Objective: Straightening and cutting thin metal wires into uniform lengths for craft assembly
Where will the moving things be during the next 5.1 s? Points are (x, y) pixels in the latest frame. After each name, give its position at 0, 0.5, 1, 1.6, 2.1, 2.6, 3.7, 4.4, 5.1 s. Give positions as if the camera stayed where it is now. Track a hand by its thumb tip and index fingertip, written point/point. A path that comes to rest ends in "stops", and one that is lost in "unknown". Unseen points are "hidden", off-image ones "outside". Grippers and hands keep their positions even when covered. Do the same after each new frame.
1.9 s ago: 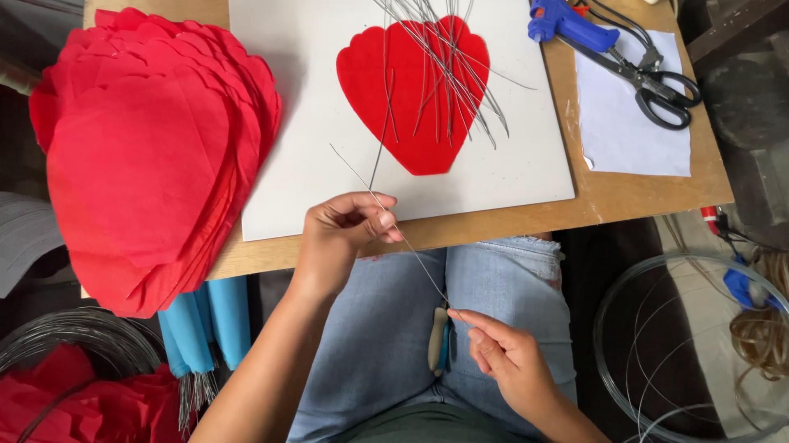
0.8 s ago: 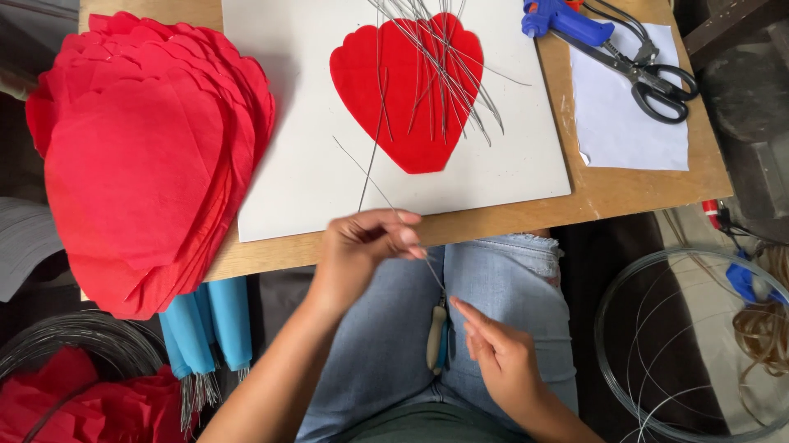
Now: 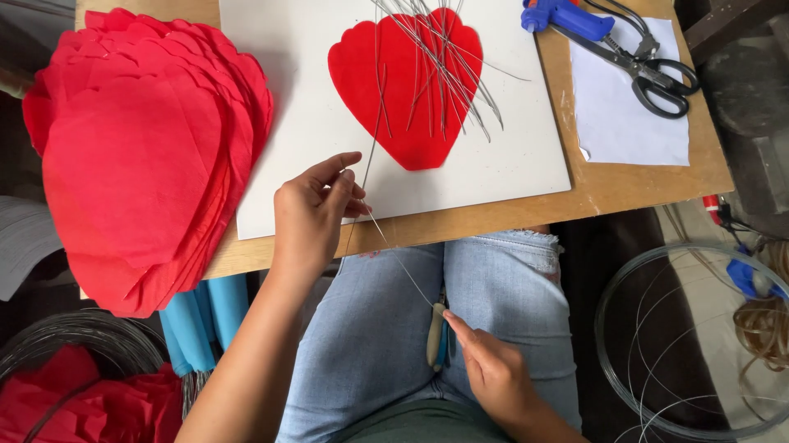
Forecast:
long thin metal wire: (385, 240) (400, 220) (401, 218) (399, 237) (431, 214) (376, 195) (396, 201) (406, 167) (468, 161)
left hand: (347, 174)/(360, 160) (368, 178)/(385, 163) (350, 176)/(379, 158) (366, 184)/(378, 172) (446, 250)/(451, 243) (363, 172)/(370, 173) (370, 156)/(374, 150) (387, 160)/(371, 155) (357, 197)/(358, 193)
right hand: (465, 341)/(451, 319) (469, 320)/(444, 310) (471, 326)/(448, 317) (457, 337)/(435, 328) (473, 307)/(453, 299) (488, 330)/(467, 313) (471, 331)/(458, 298) (480, 322)/(470, 287) (510, 297)/(500, 264)

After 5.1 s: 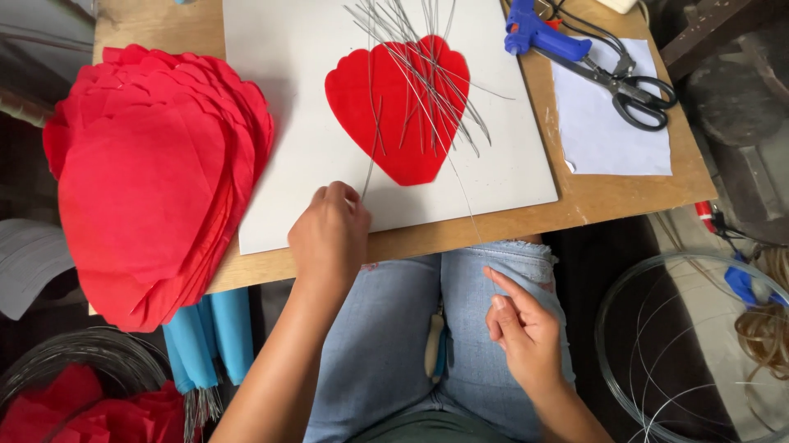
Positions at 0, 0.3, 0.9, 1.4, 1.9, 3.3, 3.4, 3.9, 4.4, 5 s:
long thin metal wire: (454, 172) (392, 178) (407, 209) (396, 221) (401, 238) (433, 233) (441, 240) (429, 269) (438, 278) (467, 294)
cut length of thin wire: (367, 182) (367, 182) (367, 182) (367, 182) (367, 182) (423, 238) (430, 245) (412, 268) (408, 272) (427, 276)
left hand: (350, 210)/(351, 206) (408, 191)/(419, 200) (416, 207)/(423, 223) (379, 187)/(395, 170) (364, 191)/(393, 184) (450, 275)/(446, 260) (457, 282)/(454, 274) (407, 232)/(409, 224) (425, 247)/(426, 240) (454, 254)/(459, 247)
right hand: (498, 302)/(488, 270) (479, 322)/(467, 292) (471, 342)/(457, 305) (459, 333)/(446, 304) (456, 336)/(445, 307) (470, 319)/(463, 306) (475, 322)/(467, 309) (480, 357)/(470, 349) (505, 304)/(484, 288) (461, 196)/(424, 201)

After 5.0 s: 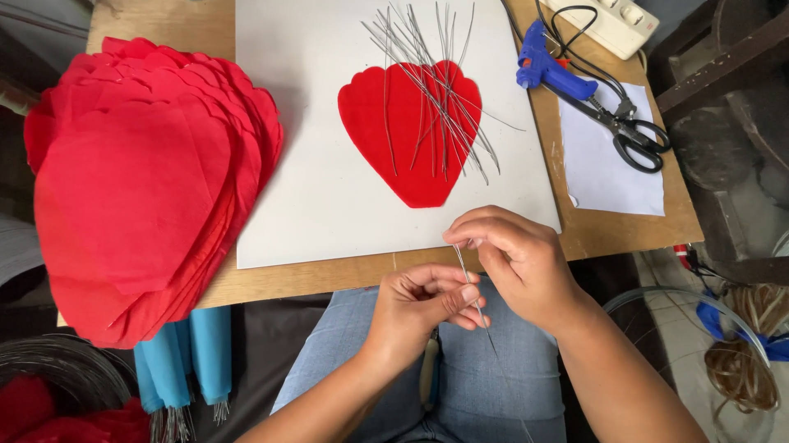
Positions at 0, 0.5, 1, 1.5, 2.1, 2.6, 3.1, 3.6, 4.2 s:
long thin metal wire: (488, 335) (489, 341) (491, 349) (492, 355) (490, 356) (485, 346) (481, 348) (481, 351) (474, 354)
cut length of thin wire: (488, 335) (488, 340) (490, 348) (490, 354) (489, 355) (485, 346) (483, 349) (483, 352) (476, 355)
left hand: (473, 291)/(477, 282) (476, 298)/(478, 287) (480, 303)/(485, 293) (484, 314)/(491, 303) (478, 303)/(484, 295) (460, 284)/(465, 273) (470, 281)/(466, 273) (468, 280)/(465, 271) (464, 280)/(459, 271)
right hand: (487, 233)/(451, 236) (468, 264)/(455, 248) (473, 255)/(465, 257) (472, 260)/(469, 271) (483, 259)/(463, 235) (473, 328)/(476, 312) (474, 320)/(470, 321) (469, 322)/(467, 318) (464, 324)/(459, 315)

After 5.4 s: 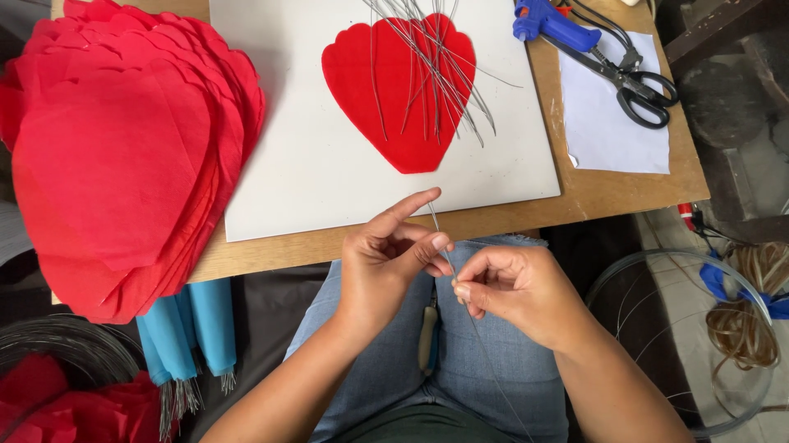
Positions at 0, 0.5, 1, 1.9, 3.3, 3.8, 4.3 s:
long thin metal wire: (472, 320) (474, 321) (472, 322) (474, 286) (420, 216) (443, 190) (410, 181)
cut length of thin wire: (472, 320) (474, 321) (472, 322) (474, 286) (414, 211) (430, 166) (403, 174)
left hand: (445, 238)/(436, 194) (449, 241)/(437, 193) (445, 237)/(437, 197) (484, 305)/(481, 302) (445, 242)/(441, 242) (468, 286)/(463, 272) (478, 296)/(475, 302)
right hand: (458, 294)/(455, 289) (460, 292)/(456, 288) (458, 294)/(454, 289) (460, 253)/(462, 253) (459, 281)/(453, 285) (471, 269)/(465, 268) (455, 264)/(457, 274)

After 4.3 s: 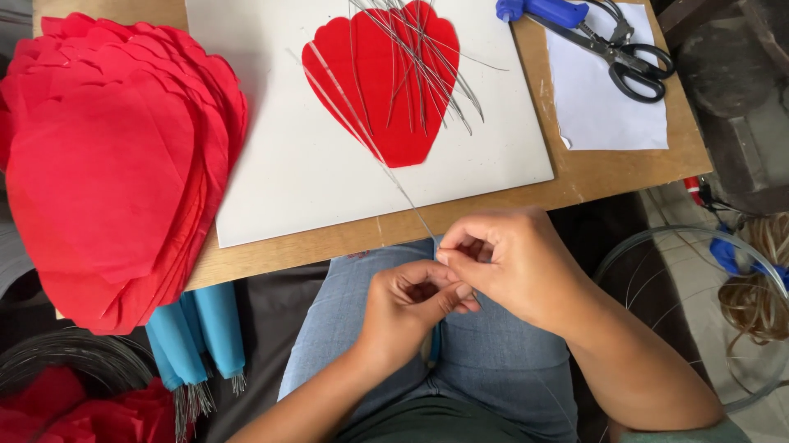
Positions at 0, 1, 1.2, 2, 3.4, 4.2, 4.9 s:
long thin metal wire: (392, 176) (292, 182) (294, 177) (295, 304) (464, 274) (445, 247) (465, 248)
cut length of thin wire: (385, 170) (276, 167) (278, 163) (289, 329) (438, 293) (426, 264) (440, 267)
pliers with blue and beige handles: (433, 345) (433, 345) (433, 345) hidden (449, 338) (488, 303) (475, 284)
left hand: (469, 289)/(467, 294) (435, 272)/(427, 268) (440, 276)/(432, 272) (465, 322)/(454, 297) (444, 289)/(457, 299) (428, 261)/(444, 274) (439, 265)/(442, 287)
right hand: (443, 258)/(445, 268) (471, 298)/(468, 291) (477, 290)/(472, 297) (471, 312)/(479, 319) (436, 354)/(433, 345) (508, 361)/(478, 328) (483, 321)/(481, 307)

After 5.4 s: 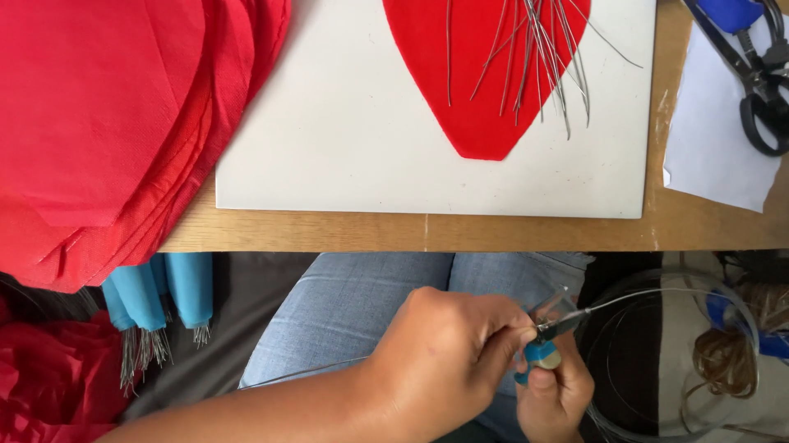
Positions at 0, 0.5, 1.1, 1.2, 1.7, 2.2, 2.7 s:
long thin metal wire: (549, 325) (548, 337) (536, 319) (534, 316) (527, 295) (516, 280) (279, 332)
cut length of thin wire: (308, 372) (307, 372) (301, 361) (300, 359) (296, 350) (283, 352) (263, 341)
pliers with blue and beige handles: (542, 345) (547, 338) (536, 325) (533, 324) (527, 312) (514, 304) (516, 298)
left hand: (511, 334)/(522, 352) (517, 353)/(522, 356) (505, 340)/(513, 338) (505, 336)/(509, 335) (493, 317)/(502, 316) (476, 295)/(489, 305) (493, 293)/(504, 324)
right hand: (544, 375)/(520, 363) (547, 359)/(517, 311) (520, 335)/(514, 301) (519, 341)/(515, 329) (498, 330)/(515, 287) (486, 299)/(488, 299) (472, 313)/(477, 315)

